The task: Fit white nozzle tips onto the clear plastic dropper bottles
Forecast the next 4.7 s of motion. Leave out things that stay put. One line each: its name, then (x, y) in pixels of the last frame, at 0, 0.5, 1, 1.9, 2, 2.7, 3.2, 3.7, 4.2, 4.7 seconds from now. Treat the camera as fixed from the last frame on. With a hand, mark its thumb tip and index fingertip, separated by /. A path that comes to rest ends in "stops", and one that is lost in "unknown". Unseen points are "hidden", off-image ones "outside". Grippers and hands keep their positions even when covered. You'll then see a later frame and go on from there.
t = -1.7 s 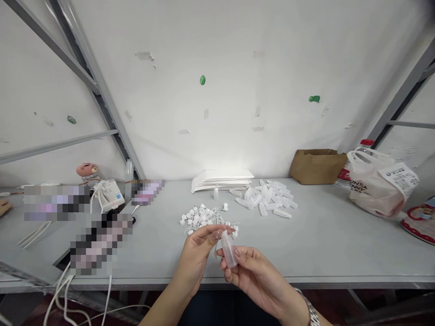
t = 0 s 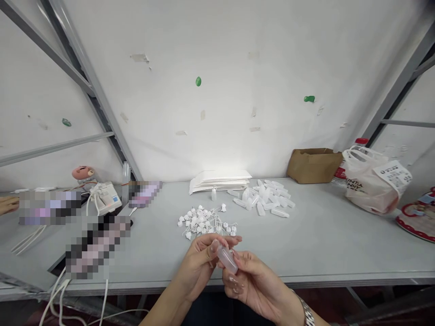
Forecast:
clear plastic dropper bottle: (227, 259) (227, 249) (224, 246) (225, 247) (225, 247) (225, 245) (228, 249) (231, 240) (227, 247) (227, 250)
left hand: (220, 239)/(225, 245) (219, 232)/(228, 237) (218, 231)/(226, 232) (219, 231)/(225, 229) (219, 231)/(227, 230) (212, 225)/(230, 229) (224, 236)/(237, 241) (219, 235)/(225, 224) (220, 233)/(226, 228) (224, 240)/(230, 233)
right hand: (234, 252)/(229, 267) (227, 255)/(226, 260) (222, 253)/(218, 250) (222, 254)/(219, 247) (223, 252)/(220, 250) (233, 243)/(229, 260) (228, 251)/(228, 267) (235, 241)/(232, 257) (229, 249)/(220, 258) (227, 259)/(222, 259)

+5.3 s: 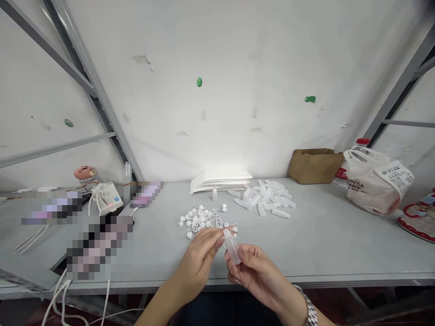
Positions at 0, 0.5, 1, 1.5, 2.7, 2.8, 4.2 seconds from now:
left hand: (218, 243)/(234, 232) (207, 251)/(223, 255) (213, 261)/(228, 272) (216, 250)/(232, 227) (218, 237)/(225, 237) (219, 238)/(224, 235) (225, 238)/(232, 241)
right hand: (239, 244)/(227, 263) (232, 245)/(231, 265) (237, 249)/(241, 274) (243, 239)/(244, 266) (227, 259)/(221, 248) (226, 261)/(222, 252) (231, 249)/(231, 269)

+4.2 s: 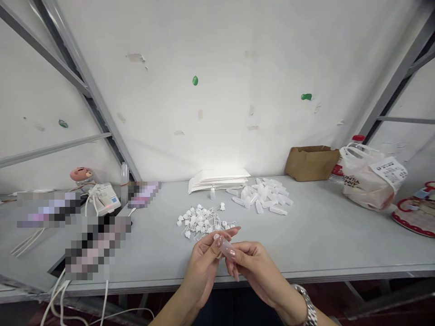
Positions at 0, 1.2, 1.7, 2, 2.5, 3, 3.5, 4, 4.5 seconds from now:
clear plastic dropper bottle: (226, 247) (226, 243) (228, 247) (229, 247) (227, 251) (232, 249) (222, 236) (225, 241) (228, 239)
thin white cap tether: hidden hidden hidden hidden hidden (232, 269) (229, 246) (232, 247) (235, 244)
left hand: (223, 236)/(229, 238) (220, 230)/(227, 231) (221, 233)/(230, 236) (224, 235)/(235, 234) (223, 236)/(236, 243) (223, 246)/(236, 236) (219, 239)/(220, 228) (225, 247)/(230, 233) (229, 246)/(232, 233)
right hand: (229, 247)/(228, 266) (223, 250)/(220, 248) (224, 251)/(223, 266) (228, 254)/(225, 259) (225, 257)/(228, 278) (239, 242)/(237, 269) (239, 234)/(233, 239) (237, 250)/(240, 264) (243, 245)/(246, 259)

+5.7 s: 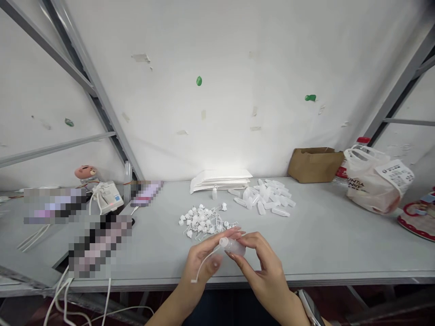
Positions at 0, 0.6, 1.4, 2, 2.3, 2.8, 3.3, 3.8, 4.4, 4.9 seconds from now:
thin white cap tether: (204, 261) (211, 248) hidden hidden hidden hidden hidden hidden hidden (213, 251)
left hand: (222, 254)/(237, 233) (204, 243)/(238, 232) (226, 235)/(230, 236) (225, 236)/(236, 240) (214, 225)/(233, 230) (224, 239)/(232, 241) (222, 234)/(227, 237) (227, 238)/(233, 241) (224, 237)/(234, 236) (215, 227)/(238, 229)
right hand: (237, 254)/(238, 247) (240, 250)/(238, 244) (234, 258)/(231, 248) (234, 247)/(241, 264) (229, 249)/(231, 254) (231, 254)/(231, 259) (232, 244)/(224, 255) (230, 250)/(232, 270) (229, 252)/(224, 253) (237, 237)/(229, 256)

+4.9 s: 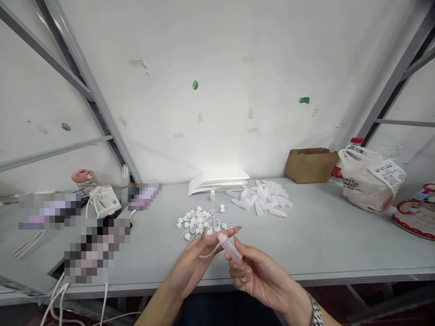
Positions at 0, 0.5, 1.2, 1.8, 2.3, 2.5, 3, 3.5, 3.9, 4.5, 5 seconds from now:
clear plastic dropper bottle: (230, 248) (229, 244) (217, 229) (219, 233) (211, 224) (210, 224) (220, 228) (227, 245) (228, 248) (231, 263) (229, 251)
white nozzle tip: hidden hidden hidden (234, 227) (234, 227) (232, 229) (241, 221) (233, 237) (236, 242) (240, 250) (238, 243)
thin white cap tether: (210, 253) hidden hidden hidden hidden hidden hidden hidden (223, 248) (222, 247) hidden
left hand: (211, 228)/(234, 231) (224, 244)/(231, 231) (222, 233)/(221, 225) (223, 237)/(221, 230) (214, 227)/(213, 221) (214, 226)/(212, 219) (222, 234)/(222, 222) (232, 249)/(235, 235) (229, 251)/(232, 234) (237, 257)/(243, 246) (231, 250)/(231, 232)
right hand: (234, 238)/(226, 257) (235, 239)/(233, 264) (235, 227)/(230, 234) (235, 228)/(231, 225) (235, 226)/(231, 223) (234, 228)/(230, 229) (242, 222)/(241, 223) (236, 238)/(233, 236) (240, 243)/(235, 241) (245, 246)/(239, 250) (241, 245)/(240, 244)

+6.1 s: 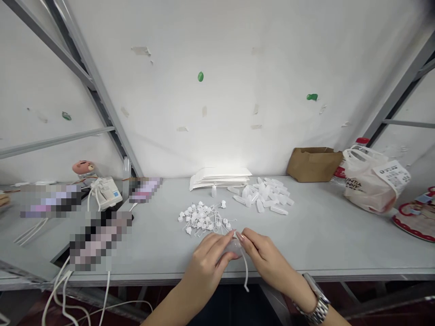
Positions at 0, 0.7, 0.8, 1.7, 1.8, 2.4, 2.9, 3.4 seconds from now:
clear plastic dropper bottle: (232, 246) (226, 243) (226, 243) (226, 239) (226, 238) (228, 239) stops
thin white cap tether: (245, 264) (231, 264) (234, 270) (242, 238) (241, 238) (245, 242) stops
left hand: (233, 250)/(239, 232) (230, 245)/(237, 229) (230, 244)/(238, 229) (230, 241)/(233, 226) (229, 241)/(233, 226) (227, 245)/(235, 229) stops
right hand: (240, 236)/(249, 253) (240, 263)/(226, 259) (240, 258)/(227, 256) (249, 233)/(248, 237) (248, 228)/(249, 233) (250, 224)/(247, 228) (248, 223)/(247, 232) (247, 225)/(246, 232)

